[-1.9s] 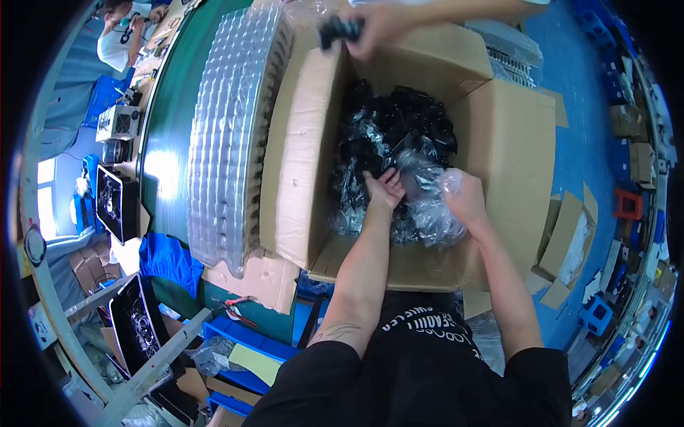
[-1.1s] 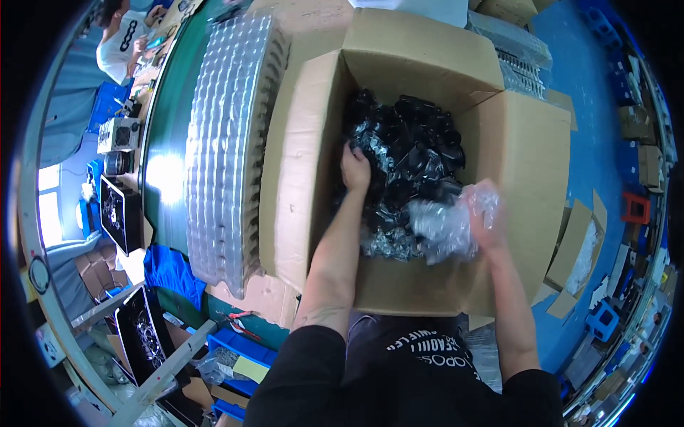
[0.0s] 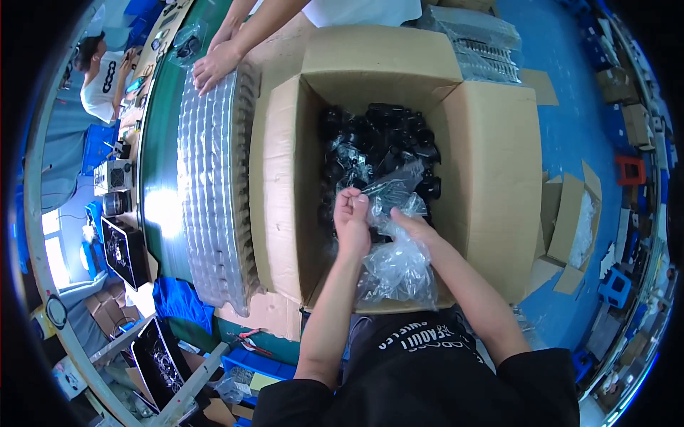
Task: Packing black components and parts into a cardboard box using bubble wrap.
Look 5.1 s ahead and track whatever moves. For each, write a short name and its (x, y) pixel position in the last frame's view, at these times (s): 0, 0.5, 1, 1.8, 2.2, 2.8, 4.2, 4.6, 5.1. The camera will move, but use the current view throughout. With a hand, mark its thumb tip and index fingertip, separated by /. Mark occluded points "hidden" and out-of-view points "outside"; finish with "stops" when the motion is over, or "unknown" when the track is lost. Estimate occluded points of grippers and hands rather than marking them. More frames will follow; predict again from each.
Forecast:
large bunch of clear plastic bags: (398, 269) (437, 258) (424, 267) (403, 257) (412, 271) (420, 240) (413, 266) (408, 266) (417, 276)
bagged black part: hidden hidden (351, 159) (376, 196) (387, 215) (402, 176) hidden hidden hidden
left hand: (367, 201)/(362, 192) (386, 222)/(385, 209) (346, 162)/(341, 156) (332, 184)/(344, 187) (348, 178)/(360, 187) (394, 186)/(419, 201) (366, 190)/(362, 192) (325, 181)/(334, 184) (400, 192)/(401, 201)
right hand: (399, 210)/(392, 211) (452, 205)/(447, 213) (438, 251)/(432, 240) (404, 214)/(395, 216) (407, 217)/(399, 221) (419, 195)/(416, 204) (429, 281)/(425, 270) (422, 264)/(417, 256) (441, 249)/(434, 254)

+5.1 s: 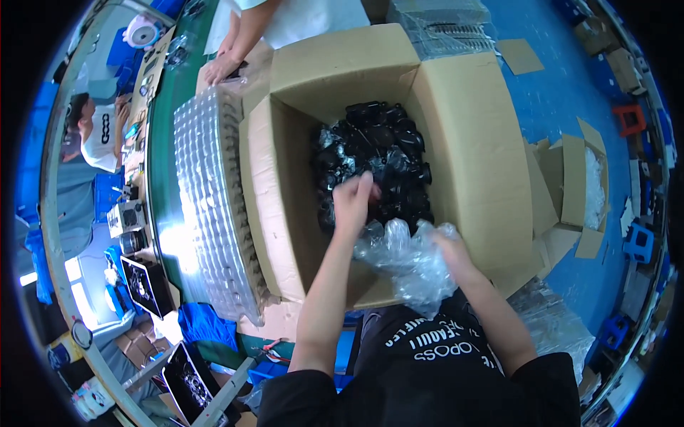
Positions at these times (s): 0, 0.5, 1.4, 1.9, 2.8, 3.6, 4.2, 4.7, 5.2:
large bunch of clear plastic bags: (415, 265) (405, 274) (396, 279) (409, 261) (386, 266) (401, 268) (417, 277) (387, 247) (397, 248)
bagged black part: hidden hidden hidden hidden hidden hidden (328, 142) (343, 170) (368, 201)
left hand: (380, 185)/(384, 193) (386, 158)/(381, 164) (402, 238)/(401, 243) (345, 186)/(343, 186) (312, 189)/(315, 191) (368, 201)/(367, 199) (322, 148)/(320, 147) (319, 156)/(325, 156) (371, 158)/(377, 162)
right hand: (433, 233)/(428, 239) (413, 251)/(410, 244) (393, 235)/(388, 241) (426, 234)/(418, 240) (402, 249)/(395, 239) (410, 241)/(402, 240) (422, 255)/(415, 255) (393, 222)/(386, 212) (394, 198)/(383, 209)

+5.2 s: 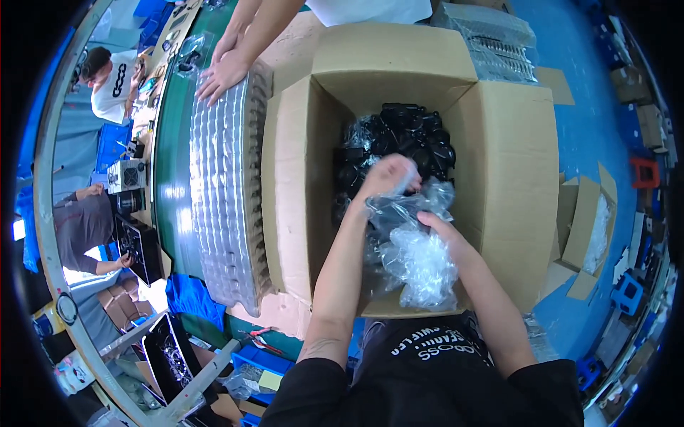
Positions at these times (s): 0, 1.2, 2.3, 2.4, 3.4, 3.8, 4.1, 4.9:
large bunch of clear plastic bags: (417, 262) (561, 330) (476, 229) (474, 228) hidden hidden hidden hidden
small bunch of clear plastic bags: hidden hidden hidden hidden hidden hidden (387, 230) (424, 244)
left hand: (411, 165)/(415, 170) (406, 222)/(406, 220) (431, 271)/(430, 256) (428, 281)/(426, 266) (372, 239)/(369, 233) (367, 225)/(362, 224) (370, 226)/(369, 226) (358, 211)/(351, 200)
right hand: (426, 212)/(410, 219) (573, 351)/(582, 334) (481, 236)/(483, 236) (480, 240)/(483, 240) (461, 291)/(460, 278) (398, 250)/(398, 249) (405, 215)/(391, 222) (434, 213)/(434, 208)

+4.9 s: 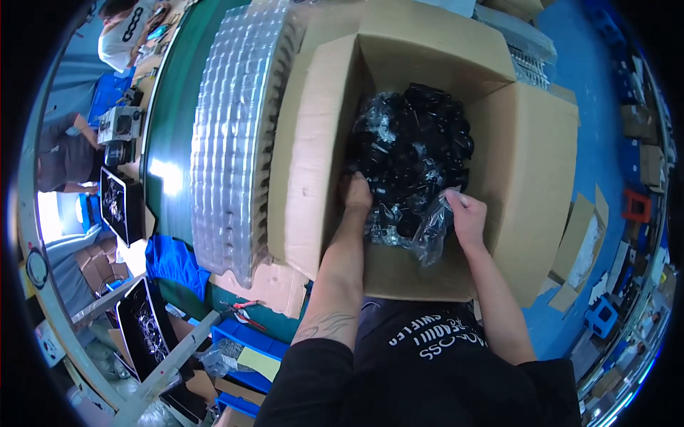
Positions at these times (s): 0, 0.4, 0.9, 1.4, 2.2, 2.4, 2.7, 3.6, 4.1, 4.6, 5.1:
small bunch of clear plastic bags: (435, 226) (424, 203) (457, 227) (444, 245) (437, 225) (438, 227) (439, 229) (461, 220) (443, 230) (460, 225) (456, 215)
bagged black part: hidden hidden hidden (385, 221) (383, 223) (385, 230) (408, 232) (433, 201) (423, 193) hidden hidden
left hand: (363, 185)/(357, 173) (368, 199)/(363, 193) (370, 195)/(363, 190) (390, 198)/(374, 206) (423, 230)/(414, 237) (451, 251)/(444, 250) (422, 239)/(411, 217) (434, 216)/(439, 230) (437, 201)/(440, 210) (405, 177)/(414, 193) (450, 213)/(460, 211)
right hand: (450, 197)/(449, 192) (443, 186)/(442, 196) (468, 215)/(468, 228) (460, 218)/(456, 238) (413, 241)/(416, 220) (416, 251)/(418, 230) (440, 227)/(437, 225) (461, 208)/(456, 219) (435, 230)/(432, 233) (473, 220)/(469, 220) (479, 214)/(466, 210)

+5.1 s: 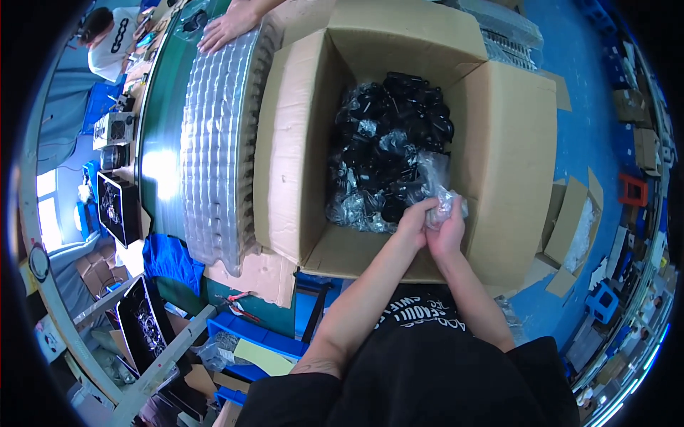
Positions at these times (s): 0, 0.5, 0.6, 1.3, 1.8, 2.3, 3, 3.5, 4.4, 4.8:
small bunch of clear plastic bags: (438, 201) (440, 219) (437, 225) (413, 242) (402, 254) (413, 234) (439, 223) (426, 260) (426, 246) (459, 193)
bagged black part: hidden hidden hidden (402, 190) (398, 186) (437, 192) hidden hidden hidden hidden
bagged black part: hidden hidden hidden hidden hidden hidden hidden (363, 211) (381, 224) (424, 180)
left hand: (432, 198)/(443, 197) (433, 194)/(437, 190) (432, 189)/(434, 185) (400, 187)/(397, 182) (390, 177)/(400, 173) (428, 189)/(427, 180) (433, 223)/(432, 208) (372, 208)/(363, 214) (399, 207)/(404, 202) (401, 172)/(405, 180)
right hand: (461, 198)/(447, 195) (461, 218)/(447, 217) (459, 226)/(446, 225) (439, 239)/(436, 227) (447, 205)/(430, 205) (447, 194)/(419, 189) (435, 215)/(425, 202) (429, 242)/(418, 230) (414, 205)/(405, 209) (455, 167)/(457, 179)

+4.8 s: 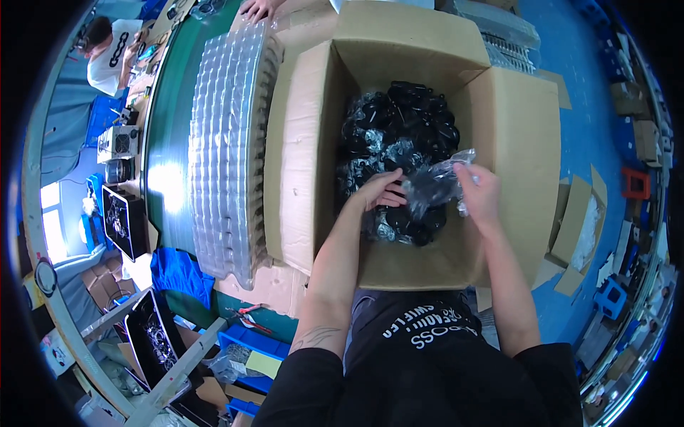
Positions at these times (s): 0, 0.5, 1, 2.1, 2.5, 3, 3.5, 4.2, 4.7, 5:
small bunch of clear plastic bags: (466, 197) (436, 209) (386, 234) (413, 231) (396, 242) (408, 243) (417, 224) (419, 241) (408, 226) (394, 252)
bagged black part: hidden (390, 143) (398, 182) hidden hidden hidden hidden hidden hidden hidden
bagged black part: hidden hidden hidden (375, 141) (387, 174) (390, 203) (428, 180) hidden hidden hidden
bagged black part: hidden hidden hidden hidden hidden hidden hidden (385, 135) (390, 179) (387, 198)
left hand: (407, 179)/(412, 187) (398, 150)/(393, 153) (382, 160)/(387, 163) (384, 152)/(383, 157) (376, 164)/(385, 163) (371, 158)/(384, 183) (426, 187)/(433, 193) (398, 146)/(396, 144) (370, 129)/(378, 136) (369, 136)/(377, 141)
right hand: (462, 173)/(463, 184) (468, 209)/(457, 200) (415, 191)/(401, 198) (429, 232)/(428, 233) (418, 209)/(404, 216) (430, 197)/(410, 209) (429, 212)/(432, 219) (447, 249)/(439, 233) (425, 196)/(417, 186) (405, 209)/(398, 223)

